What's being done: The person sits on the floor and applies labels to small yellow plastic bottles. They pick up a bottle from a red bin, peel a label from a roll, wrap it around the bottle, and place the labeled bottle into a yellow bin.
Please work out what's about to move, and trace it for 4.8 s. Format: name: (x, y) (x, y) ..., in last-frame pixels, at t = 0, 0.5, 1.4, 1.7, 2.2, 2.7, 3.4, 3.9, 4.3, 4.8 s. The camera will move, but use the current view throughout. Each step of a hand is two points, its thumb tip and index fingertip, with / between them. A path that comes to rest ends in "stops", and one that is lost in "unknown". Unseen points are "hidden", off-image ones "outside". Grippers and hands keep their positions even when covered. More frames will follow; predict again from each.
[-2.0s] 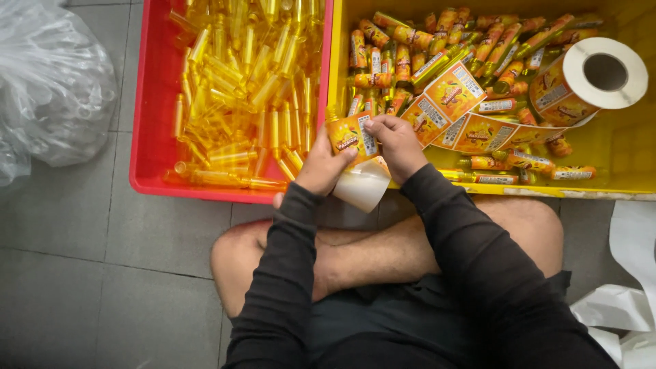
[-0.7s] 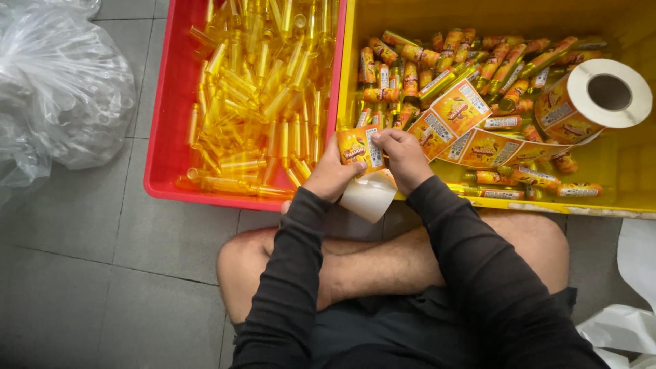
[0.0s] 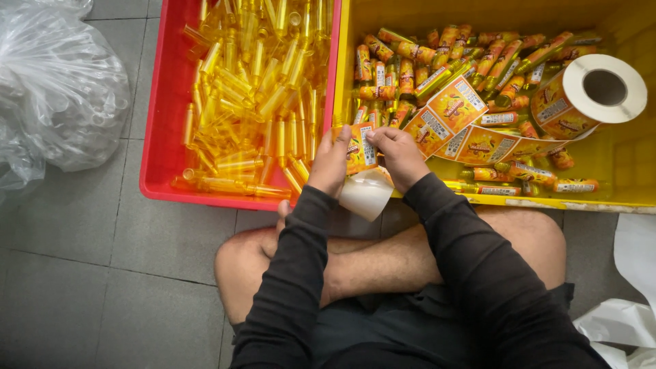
small yellow bottle with orange label: (348, 147) (351, 141) (350, 145) (349, 142) (347, 144) (337, 131) (344, 142) (337, 138) stops
left hand: (341, 128)/(339, 125) (357, 155)/(346, 128) (355, 141)/(345, 126) (356, 136)/(345, 124) (353, 144)/(347, 127) (344, 136)/(335, 120) (338, 134)/(344, 125) (356, 156)/(336, 122) (348, 139)/(337, 122) (359, 151)/(339, 120)
right hand: (369, 132)/(367, 141) (376, 130)/(374, 137) (374, 130)/(373, 137) (372, 131)/(369, 136) (372, 132)/(367, 137) (394, 120)/(382, 124) stops

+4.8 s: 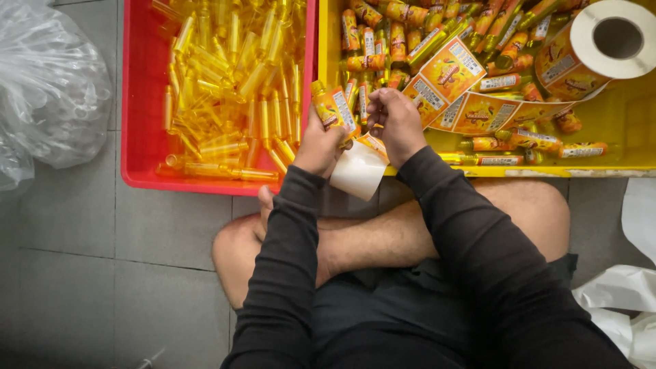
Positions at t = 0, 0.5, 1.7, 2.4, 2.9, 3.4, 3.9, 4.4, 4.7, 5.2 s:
small yellow bottle with orange label: (330, 113) (326, 112) (316, 114) (312, 126) (326, 133) (336, 134) (350, 118) (355, 122) (350, 127) (354, 118)
left hand: (349, 127)/(327, 95) (340, 125)/(321, 97) (344, 122)/(324, 107) (322, 113)/(322, 124) (345, 129)/(341, 135) (356, 139)/(342, 132) (363, 130)/(350, 123) (369, 132)/(356, 131) (366, 134)/(357, 130) (369, 138)/(346, 94)
right hand: (386, 91)/(373, 97) (387, 89)/(375, 96) (388, 89)/(376, 96) (405, 102)/(397, 107) (379, 120)/(376, 126) (370, 139)/(369, 143) (374, 125)/(374, 130) (374, 127)/(372, 132) (364, 134)/(361, 126) (366, 131)/(355, 136)

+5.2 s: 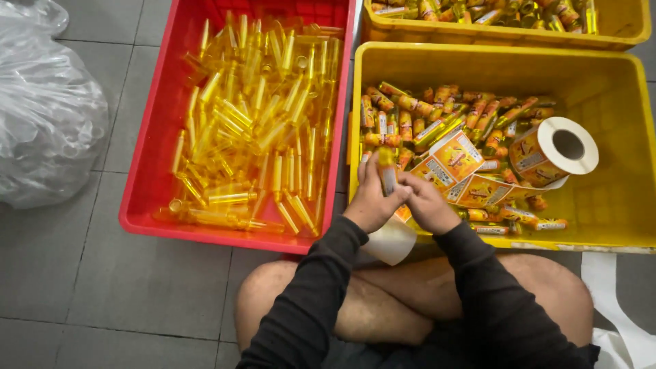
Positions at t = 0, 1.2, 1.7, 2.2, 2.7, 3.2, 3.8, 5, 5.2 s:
small yellow bottle with orange label: (386, 173) (409, 120) stops
orange sticker label: hidden (415, 189) (415, 193) (400, 202) (440, 181) (426, 190) (379, 180) (452, 142) (447, 145)
strip of orange labels on white backing: (415, 195) (417, 182) (419, 177) (404, 179) (420, 179) (413, 174) (412, 182) stops
left hand: (410, 192)/(380, 153) (383, 228)/(384, 178) (402, 216)/(402, 201) (398, 214)/(402, 215) (395, 228)/(402, 213) (372, 202)/(363, 160) (372, 188)/(350, 151) (262, 202)/(238, 201) (261, 205)/(250, 206)
right hand: (399, 185)/(385, 189) (417, 177)/(424, 162) (469, 180)/(447, 151) (413, 211)/(412, 203) (460, 168)/(455, 175) (434, 194)/(440, 181) (412, 202)/(419, 154) (459, 151)/(461, 147) (454, 155)/(455, 150)

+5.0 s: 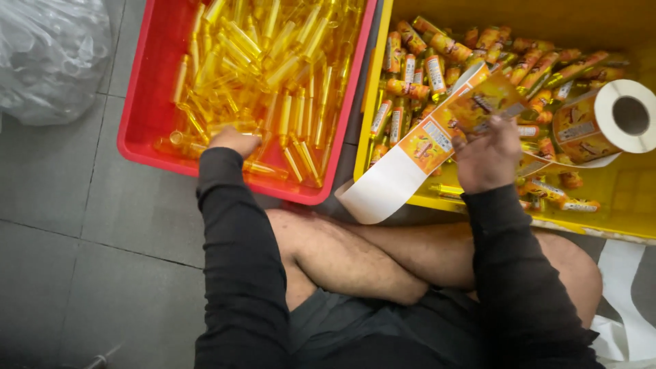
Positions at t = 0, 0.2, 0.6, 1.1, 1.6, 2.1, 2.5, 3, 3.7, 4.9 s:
small yellow plastic bottle: hidden hidden (250, 94) (338, 119) (349, 119) (364, 121) (367, 111) (381, 111) (385, 112) (393, 114)
orange sticker label: (486, 101) (479, 105) (482, 99) (464, 101) (457, 105) (457, 106) (452, 113) (421, 128) (414, 135) (410, 132)
left hand: (259, 142)/(236, 137) (260, 144)/(250, 144) (268, 112)/(258, 96) (328, 107)/(326, 93) (351, 105)/(344, 102) (376, 120)/(375, 103) (377, 133)/(366, 100) (378, 141)/(386, 95) (381, 122)/(390, 87) (385, 132)/(390, 95)
right hand: (492, 114)/(495, 109) (484, 118)/(487, 113) (484, 118)/(485, 99) (478, 106)/(469, 104) (475, 106)/(466, 111) (476, 106)/(465, 108) (455, 116)/(460, 110) (419, 138)/(433, 123) (414, 138)/(425, 128) (411, 137)/(421, 126)

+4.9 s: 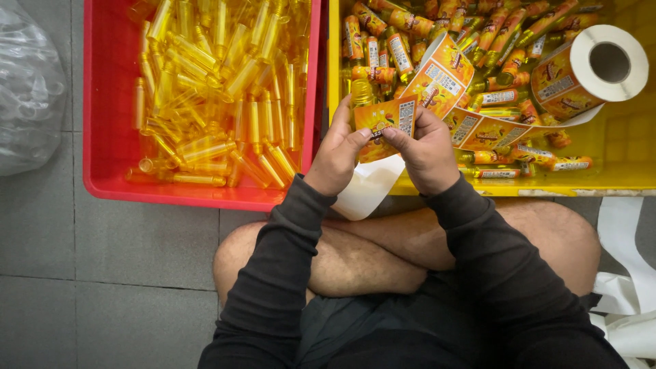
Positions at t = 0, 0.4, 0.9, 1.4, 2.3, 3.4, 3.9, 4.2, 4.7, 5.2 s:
left hand: (359, 133)/(358, 93) (360, 134)/(358, 94) (361, 137)/(358, 95) (366, 136)/(359, 91) (371, 137)/(364, 94) (373, 140)/(364, 95) (385, 162)/(359, 92) (354, 123)/(357, 98) (380, 157)/(360, 95) (377, 139)/(362, 90)
right hand: (387, 132)/(395, 119) (388, 133)/(394, 118) (385, 133)/(394, 121) (384, 135)/(392, 124) (384, 135)/(392, 125) (401, 118)/(398, 132) (406, 114)/(405, 130) (395, 122)/(397, 138) (403, 118)/(400, 132) (401, 118)/(398, 131)

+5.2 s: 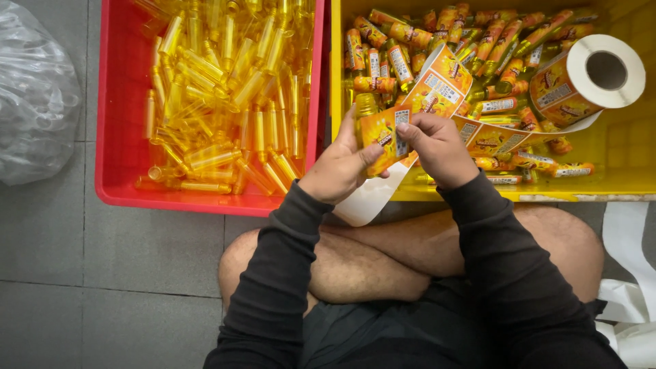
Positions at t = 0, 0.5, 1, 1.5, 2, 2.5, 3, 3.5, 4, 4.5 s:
small yellow plastic bottle: (370, 128) (364, 133) (364, 127) (365, 127) (359, 130) (359, 129) (365, 129) (362, 134) (366, 133) (356, 130)
orange sticker label: (385, 138) (382, 142) (384, 137) (382, 137) (374, 141) (374, 139) (377, 139) (373, 143) (377, 140) (364, 141)
left hand: (381, 145)/(367, 98) (348, 121)/(365, 104) (376, 146)/(362, 102) (383, 165)/(359, 104) (368, 129)/(364, 105) (364, 128)/(357, 101) (369, 132)/(369, 108) (368, 125)/(370, 114) (378, 158)/(373, 114) (367, 127)/(366, 114)
right hand: (404, 126)/(402, 139) (402, 129)/(397, 139) (405, 126)/(401, 140) (402, 131)/(401, 144) (391, 136)/(397, 154) (393, 133)/(396, 150) (395, 133)/(397, 148) (386, 139)/(392, 155) (391, 136)/(396, 152) (382, 143)/(381, 148)

